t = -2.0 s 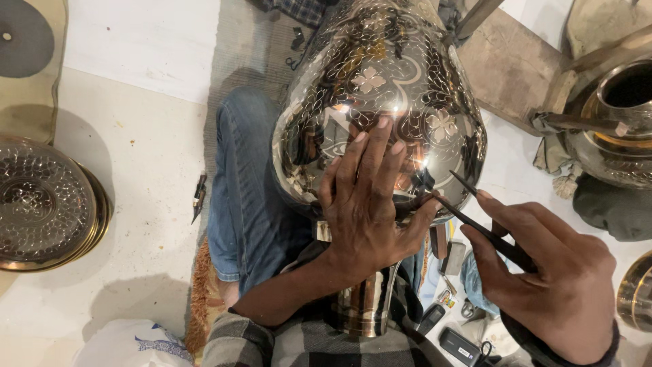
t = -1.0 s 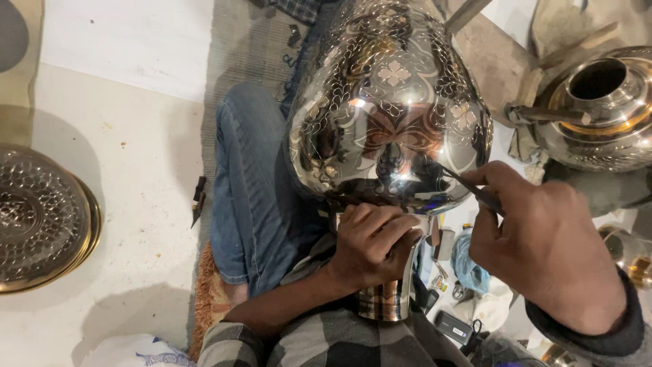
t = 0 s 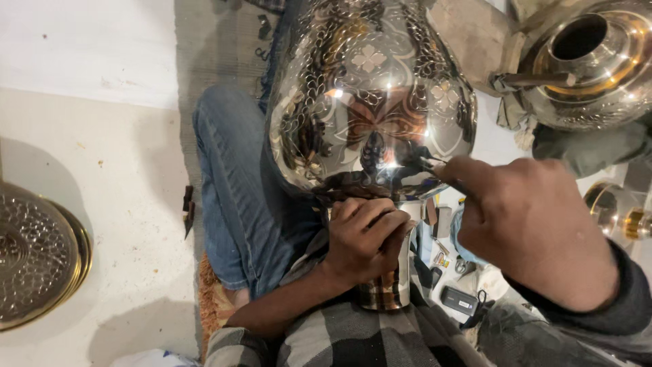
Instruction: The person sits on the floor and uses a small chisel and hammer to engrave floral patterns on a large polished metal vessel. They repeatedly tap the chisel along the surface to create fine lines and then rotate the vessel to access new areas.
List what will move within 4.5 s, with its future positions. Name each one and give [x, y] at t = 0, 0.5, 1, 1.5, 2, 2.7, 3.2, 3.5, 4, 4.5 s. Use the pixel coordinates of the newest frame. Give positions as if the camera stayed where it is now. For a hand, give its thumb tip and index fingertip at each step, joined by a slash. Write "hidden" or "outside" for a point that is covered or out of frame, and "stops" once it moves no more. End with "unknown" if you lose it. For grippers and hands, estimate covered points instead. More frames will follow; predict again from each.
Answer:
large engraved metal vase: [373, 114] [371, 114] [375, 119] [380, 120] [382, 117] [348, 109] [342, 108] [348, 104] [344, 99] [350, 102]
dark two-pronged metal divider: [444, 175] [452, 178] [466, 192] [434, 147] [407, 146] [481, 82] [459, 103] [432, 126] [454, 124] [435, 148]
left hand: [410, 226]/[404, 218] [409, 226]/[403, 219] [403, 228]/[405, 217] [385, 233]/[396, 216] [358, 229]/[364, 218] [267, 57]/[283, 54] [264, 11]/[279, 34] outside [236, 53]/[268, 57] [257, 32]/[265, 38]
right hand: [483, 192]/[443, 167] [464, 232]/[437, 181] [466, 218]/[457, 190] [469, 143]/[444, 143] [445, 141]/[435, 130] [472, 93]/[481, 67] [453, 104]/[467, 79] [424, 115]/[438, 101] [441, 122]/[468, 107] [424, 140]/[448, 127]

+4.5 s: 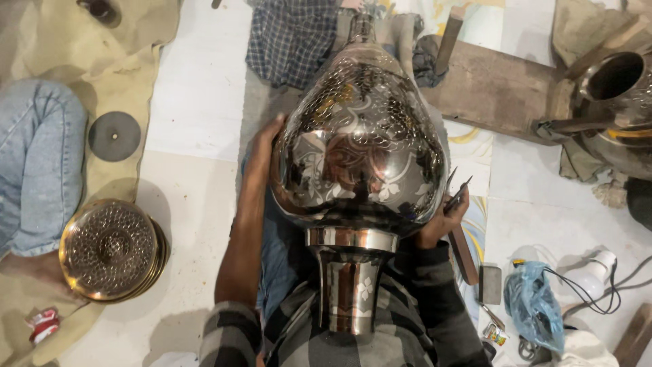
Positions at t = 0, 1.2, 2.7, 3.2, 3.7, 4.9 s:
large engraved metal vase: [360, 155] [342, 147] [340, 150] [340, 150] [341, 151] [349, 144]
dark two-pronged metal divider: [454, 197] [450, 212] [446, 215] [448, 218] [454, 218] [436, 219]
left hand: [279, 110]/[295, 112] [399, 197]/[348, 147] [402, 198]/[355, 148] [401, 199]/[356, 150] [401, 201]/[357, 150] [396, 196]/[346, 151]
right hand: [440, 188]/[468, 176] [440, 225]/[450, 186] [434, 226]/[445, 186] [435, 230]/[448, 190] [438, 228]/[454, 190] [436, 237]/[435, 194]

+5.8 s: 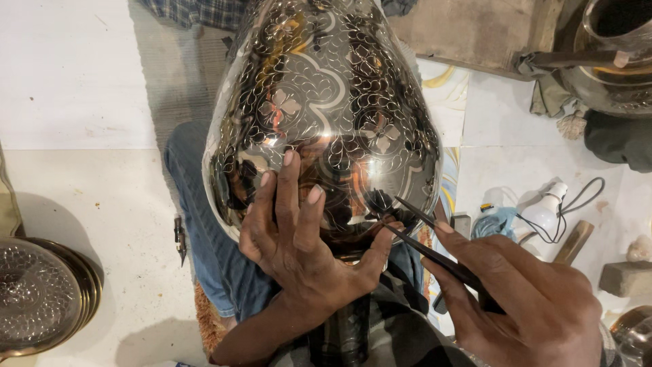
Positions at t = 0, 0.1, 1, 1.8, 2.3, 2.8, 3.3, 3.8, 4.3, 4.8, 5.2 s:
large engraved metal vase: [324, 145] [323, 145] [318, 144] [315, 145] [314, 146] [316, 145] [310, 148] [306, 149] [295, 156] [287, 166] [289, 160]
dark two-pronged metal divider: [446, 253] [447, 254] [452, 257] [455, 258] [457, 259] [451, 260] [457, 261] [460, 255] [442, 220] [417, 210] [433, 206]
left hand: [386, 222]/[314, 188] [384, 222]/[315, 186] [386, 221]/[315, 187] [389, 223]/[319, 186] [387, 223]/[319, 187] [388, 224]/[319, 187] [389, 223]/[320, 186] [391, 222]/[329, 186] [404, 238]/[330, 196] [402, 229]/[335, 179] [415, 238]/[343, 174]
right hand: [448, 279]/[447, 238] [441, 273]/[449, 234] [437, 268]/[456, 228] [436, 268]/[459, 227] [440, 273]/[458, 230] [440, 276]/[451, 239] [442, 275]/[458, 235] [453, 280]/[455, 233] [470, 242]/[435, 215] [445, 224]/[471, 200] [468, 216]/[436, 200]

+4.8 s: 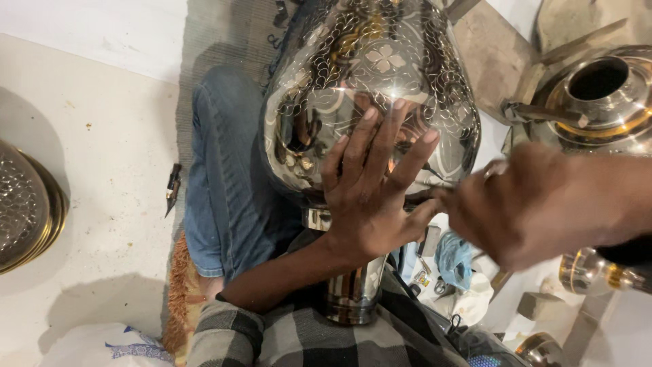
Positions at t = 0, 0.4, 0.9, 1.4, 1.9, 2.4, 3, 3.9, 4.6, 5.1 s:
large engraved metal vase: [371, 117] [369, 115] [369, 114] [369, 117] [377, 121] [392, 130] [411, 137] [358, 110] [364, 105] [360, 104]
dark two-pronged metal divider: [448, 190] [466, 186] [483, 176] [443, 195] [465, 205] [452, 167] [449, 200] [474, 128] [450, 149] [458, 131]
left hand: [452, 194]/[430, 131] [456, 206]/[432, 130] [455, 210]/[430, 132] [448, 213]/[428, 134] [443, 219]/[424, 145] [438, 219]/[420, 147] [383, 220]/[327, 114] [280, 19]/[279, 33] [340, 4]/outside [268, 41]/[296, 55]
right hand: [471, 205]/[499, 187] [493, 199]/[474, 180] [493, 201]/[488, 156] [470, 237]/[452, 200] [481, 225]/[484, 210] [506, 163]/[518, 152] [473, 222]/[492, 217] [475, 121]/[494, 103] [446, 147]/[445, 120] [462, 130]/[473, 105]

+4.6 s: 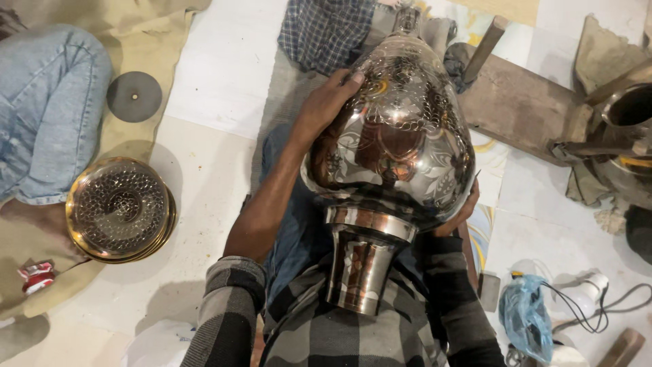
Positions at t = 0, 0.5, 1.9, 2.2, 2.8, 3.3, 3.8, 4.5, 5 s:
large engraved metal vase: [388, 146] [389, 149] [382, 154] [382, 150] [398, 136] [383, 134] [376, 133] stops
dark two-pronged metal divider: [476, 181] [488, 168] [503, 253] [484, 224] [464, 197] [465, 184] stops
left hand: [357, 77]/[353, 75] [317, 108]/[338, 116] [304, 132]/[318, 125] [295, 135]/[308, 123] [416, 176]/[382, 118] [419, 183]/[386, 126] stops
right hand: [470, 179]/[468, 157] [490, 166]/[500, 145] [479, 254]/[499, 234] [483, 228]/[488, 212] [447, 207]/[461, 167] [447, 201]/[447, 155] [454, 203]/[448, 157] [452, 205]/[449, 161] [451, 201]/[454, 159]

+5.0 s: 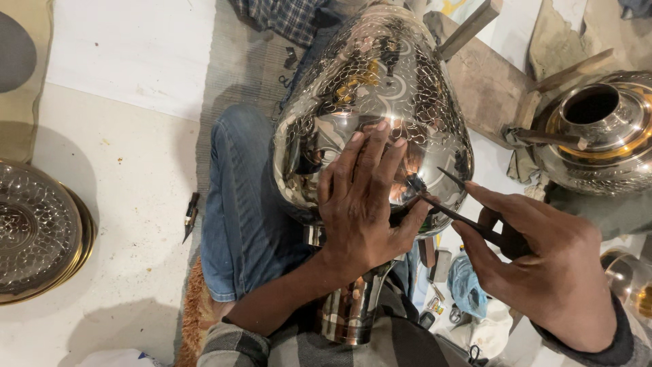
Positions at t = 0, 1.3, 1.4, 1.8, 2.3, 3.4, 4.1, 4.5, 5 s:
dark two-pronged metal divider: [480, 216] [478, 217] [478, 217] [480, 212] [457, 189] [453, 184] [432, 164] [451, 187] [423, 203]
left hand: [421, 200]/[398, 144] [423, 202]/[398, 145] [424, 201]/[398, 146] [423, 202]/[399, 143] [438, 219]/[388, 140] [421, 249]/[385, 139] [416, 246]/[382, 143] [416, 243]/[384, 138] [409, 229]/[383, 139]
right hand: [461, 230]/[469, 184] [464, 237]/[464, 187] [464, 239]/[464, 188] [465, 231]/[467, 180] [485, 202]/[456, 179] [481, 199]/[442, 175] [464, 182]/[476, 163] [470, 208]/[456, 173] [422, 254]/[418, 222]

